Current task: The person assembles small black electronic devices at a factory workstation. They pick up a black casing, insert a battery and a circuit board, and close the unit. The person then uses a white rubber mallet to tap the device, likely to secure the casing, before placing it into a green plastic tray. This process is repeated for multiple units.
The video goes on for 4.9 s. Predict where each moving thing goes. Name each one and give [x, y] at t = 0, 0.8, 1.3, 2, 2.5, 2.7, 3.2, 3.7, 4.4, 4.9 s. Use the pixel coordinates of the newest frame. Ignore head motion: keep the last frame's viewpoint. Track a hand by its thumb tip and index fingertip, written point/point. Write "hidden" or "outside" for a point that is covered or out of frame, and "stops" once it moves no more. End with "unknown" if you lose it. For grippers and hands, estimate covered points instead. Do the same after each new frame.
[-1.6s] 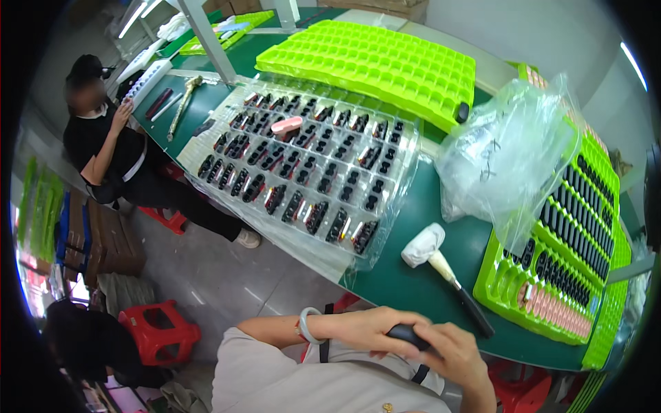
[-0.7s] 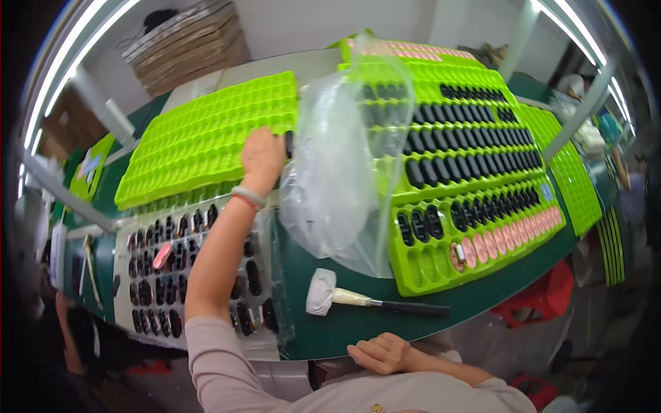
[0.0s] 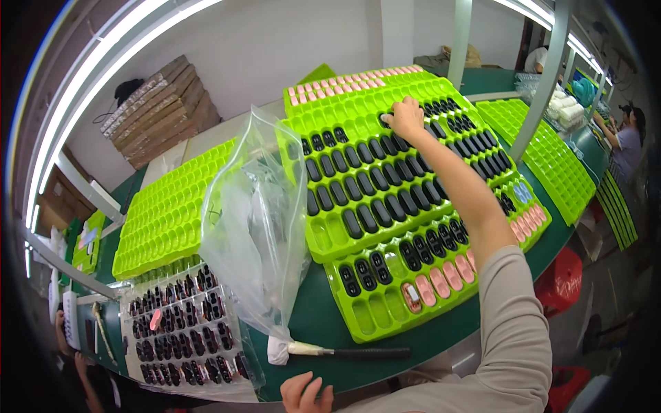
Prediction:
black earbud case lid: [385, 120] [383, 214] [425, 290] [384, 363] [376, 386] [380, 386] [385, 386] [388, 375] stops
black earbud case body: [351, 223] [351, 223] [352, 225] [353, 375] [357, 378] [359, 383] [361, 397] [361, 390] stops
left hand: [329, 388]/[318, 381] [339, 361]/[334, 349] [346, 210]/[330, 204] [377, 378]/[365, 358] [374, 376]/[369, 367] [379, 384]/[373, 371] [387, 396]/[378, 376] [385, 388]/[379, 375] stops
right hand: [384, 119]/[395, 112] [384, 203]/[381, 208] [430, 282]/[418, 263] [393, 379]/[381, 339] [387, 403]/[373, 362] [387, 406]/[381, 363] [385, 404]/[388, 367] [391, 391]/[396, 355] stops

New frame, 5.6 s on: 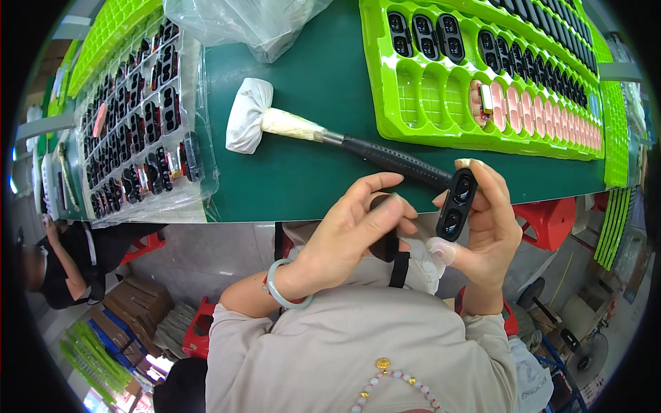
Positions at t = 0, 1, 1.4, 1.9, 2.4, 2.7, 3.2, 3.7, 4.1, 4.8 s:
black earbud case lid: [456, 204] [415, 234] [410, 234] [411, 219] [412, 186] [404, 209] [392, 222] [395, 236] [401, 281] [392, 253]
black earbud case body: [384, 231] [386, 229] [388, 230] [392, 221] [397, 192] [388, 214] [370, 219] [370, 234] [386, 276] [368, 257]
left hand: [394, 206]/[397, 179] [382, 239]/[393, 197] [384, 247]/[396, 202] [410, 242]/[402, 206] [407, 223]/[398, 188] [395, 245]/[390, 207] [384, 243]/[383, 208] [382, 251]/[381, 219] [368, 295]/[374, 294] [367, 270]/[362, 236]
right hand: [428, 245]/[468, 165] [400, 270]/[417, 199] [401, 268]/[411, 201] [400, 262]/[406, 204] [417, 212]/[424, 179] [401, 247]/[409, 193] [395, 253]/[397, 225] [396, 250]/[403, 222] [405, 269]/[406, 267] [399, 277]/[387, 257]

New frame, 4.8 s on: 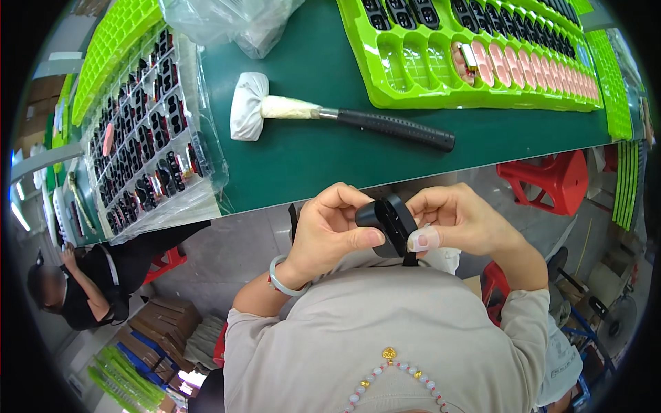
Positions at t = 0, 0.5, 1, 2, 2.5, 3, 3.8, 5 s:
black earbud case lid: [403, 219] [407, 226] [395, 203] [397, 179] [331, 144] [279, 200] [241, 204] [245, 240]
black earbud case body: [379, 225] [384, 238] [378, 223] [399, 214] [346, 166] [292, 218] [254, 218] [256, 256]
pink case shell: [107, 139] [107, 139] [107, 139] [107, 139] [107, 139] [107, 139] [107, 139] [443, 50]
left hand: [380, 238]/[371, 205] [374, 241]/[377, 214] [371, 237]/[361, 204] [373, 237]/[419, 164] [337, 167]/[365, 121] [253, 260]/[312, 163] [224, 248]/[264, 176] [241, 263]/[268, 217]
right hand: [413, 241]/[399, 225] [426, 234]/[405, 245] [455, 216]/[463, 174] [433, 222]/[421, 215] outside [204, 117]/[179, 104] [179, 33]/[189, 19] [468, 77]/[450, 61]

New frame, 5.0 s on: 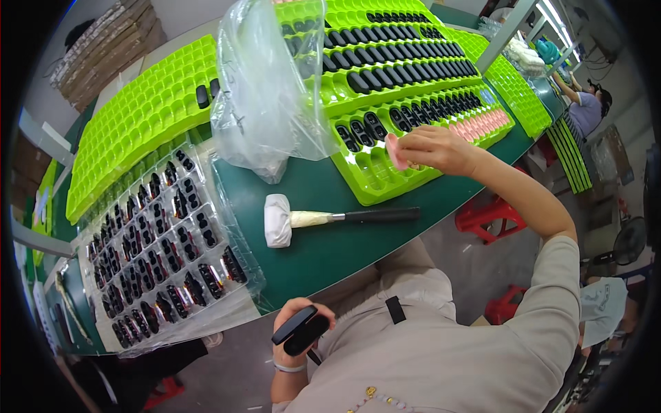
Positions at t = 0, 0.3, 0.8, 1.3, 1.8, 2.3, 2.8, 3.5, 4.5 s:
black earbud case lid: [293, 324] [317, 280] [311, 301] [275, 309] [261, 325] [327, 271] [345, 247] [335, 257] [363, 260]
black earbud case body: [307, 335] [330, 294] [321, 312] [290, 319] [278, 332] [343, 282] [360, 260] [345, 276] [373, 274]
black insert with battery and circuit board: [185, 160] [185, 160] [185, 160] [194, 159] [249, 227] [368, 241] [395, 237] [395, 255] [441, 209]
left hand: [297, 342]/[307, 303] [309, 320]/[332, 257] [300, 350]/[330, 265] [271, 352]/[281, 271] [281, 374]/[256, 282] [333, 321]/[330, 238] [341, 293]/[346, 221] [292, 307]/[360, 224] [344, 303]/[373, 228]
right hand: [414, 163]/[401, 158] [417, 168]/[404, 160] [249, 238]/[225, 221] [191, 148]/[194, 140] [248, 211]/[240, 224] [376, 229]/[356, 239] [406, 232]/[396, 224] [415, 258]/[414, 255] [453, 211]/[440, 200]

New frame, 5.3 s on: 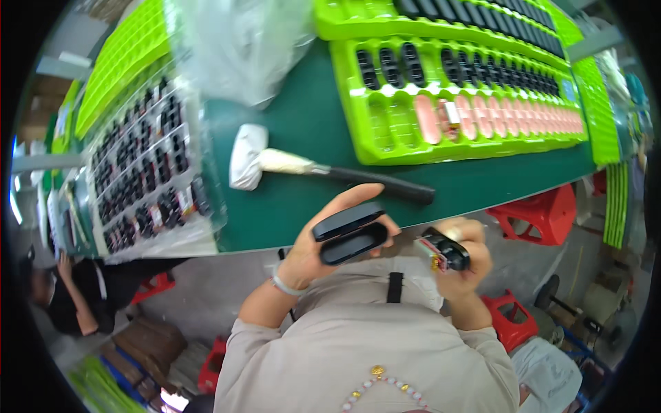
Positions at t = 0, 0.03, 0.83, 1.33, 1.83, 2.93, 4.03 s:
black earbud case lid: [348, 220] [348, 221] [365, 238] [371, 234] [369, 229] [373, 249] [361, 216]
black earbud case body: [353, 244] [352, 244] [358, 263] [357, 262] [355, 256] [358, 274] [358, 244]
black insert with battery and circuit board: [443, 251] [442, 252] [382, 259] [377, 255] [373, 248] [371, 273] [360, 240]
left hand: [310, 251]/[371, 187] [312, 249]/[374, 185] [344, 284]/[376, 194] [347, 282]/[378, 192] [347, 277]/[376, 191] [347, 298]/[384, 201] [338, 247]/[373, 187]
right hand: [436, 257]/[443, 251] [434, 256]/[442, 253] [400, 280]/[386, 269] [401, 272]/[379, 255] [400, 270]/[377, 250] [399, 279]/[379, 269] [386, 259]/[376, 240]

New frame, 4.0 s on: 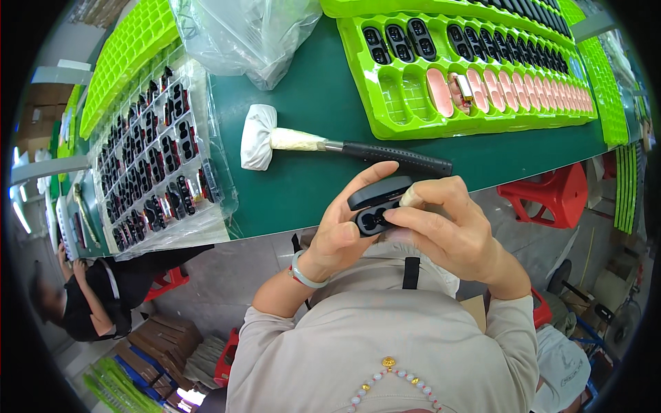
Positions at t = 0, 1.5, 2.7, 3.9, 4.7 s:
black earbud case lid: [380, 191] [402, 259] [407, 232] [406, 221] [406, 246]
black earbud case body: [377, 221] [401, 277] [410, 249] [409, 242] [406, 265]
black insert with battery and circuit board: [380, 216] [444, 289] [475, 218] [471, 226] [478, 255]
left hand: [359, 222]/[390, 164] [373, 295]/[417, 223] [398, 235]/[424, 193] [380, 254]/[424, 198] [374, 288]/[426, 212]
right hand: [406, 237]/[398, 214] [440, 289]/[435, 297] [485, 231]/[464, 212] [474, 243]/[473, 226] [471, 267]/[486, 257]

